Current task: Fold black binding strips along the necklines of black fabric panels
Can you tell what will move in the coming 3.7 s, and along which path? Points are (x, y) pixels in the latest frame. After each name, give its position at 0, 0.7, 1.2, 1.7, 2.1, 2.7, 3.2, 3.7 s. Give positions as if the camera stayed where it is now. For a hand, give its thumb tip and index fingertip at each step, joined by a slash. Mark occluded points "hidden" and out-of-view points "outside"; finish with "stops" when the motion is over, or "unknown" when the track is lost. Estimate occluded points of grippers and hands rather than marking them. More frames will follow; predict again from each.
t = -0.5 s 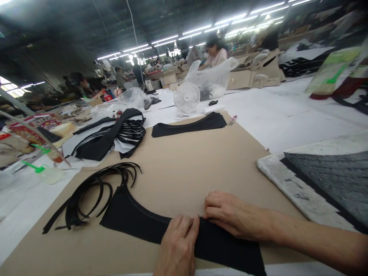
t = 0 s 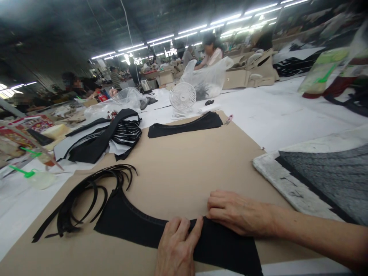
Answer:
black binding strip: (158, 222) (159, 223) (160, 223) (160, 222) (162, 223) (165, 225) (164, 224) (167, 224)
left hand: (186, 238)/(202, 217) (198, 227)/(210, 210) (203, 230)/(215, 213) (204, 231)/(219, 212) (203, 228)/(218, 213) (212, 225)/(226, 210) (215, 226)/(228, 210) (213, 229)/(223, 212)
right hand: (214, 218)/(217, 224) (223, 226)/(216, 214) (227, 213)/(226, 218) (233, 213)/(229, 215) (237, 212)/(235, 215) (246, 207)/(235, 208) (252, 208)/(233, 207) (249, 214)/(231, 206)

